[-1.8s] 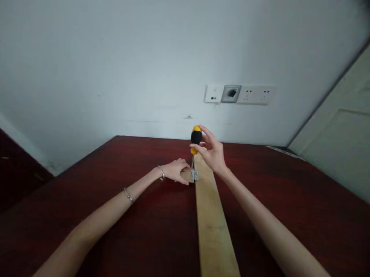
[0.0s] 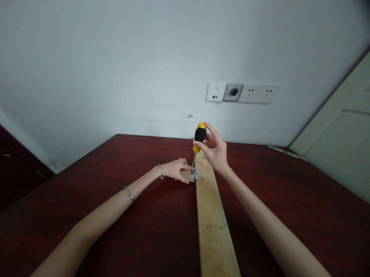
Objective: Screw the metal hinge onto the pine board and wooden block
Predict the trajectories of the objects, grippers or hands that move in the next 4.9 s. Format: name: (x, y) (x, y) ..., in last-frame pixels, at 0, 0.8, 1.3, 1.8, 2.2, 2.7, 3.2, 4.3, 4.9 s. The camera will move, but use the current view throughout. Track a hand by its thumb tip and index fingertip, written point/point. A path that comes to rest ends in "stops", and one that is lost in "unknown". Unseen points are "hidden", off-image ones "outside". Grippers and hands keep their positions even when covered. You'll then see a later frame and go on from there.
right hand: (196, 143)/(204, 123) (195, 145)/(201, 124) (195, 145)/(201, 124) (197, 145)/(201, 125) (195, 145)/(197, 127) (195, 144)/(199, 123) (196, 142)/(198, 126) stops

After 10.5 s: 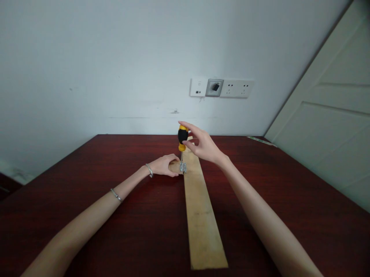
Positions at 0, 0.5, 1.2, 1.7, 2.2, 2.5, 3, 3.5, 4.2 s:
right hand: (185, 143)/(178, 124) (183, 143)/(180, 124) (181, 140)/(187, 122) (182, 140)/(185, 120) (182, 140)/(185, 119) (182, 141)/(184, 120) (181, 142)/(183, 121) (180, 144)/(179, 122) (182, 142)/(181, 123)

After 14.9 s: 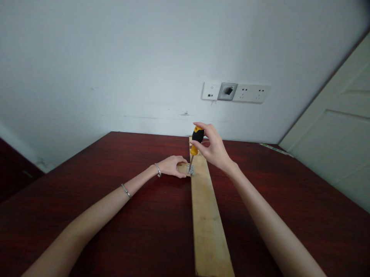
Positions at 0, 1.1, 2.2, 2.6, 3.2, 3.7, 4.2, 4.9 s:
right hand: (193, 142)/(192, 124) (193, 143)/(193, 125) (194, 141)/(190, 127) (192, 143)/(190, 126) (193, 143)/(189, 127) (192, 141)/(191, 130) (190, 141)/(189, 132) (191, 146)/(189, 126)

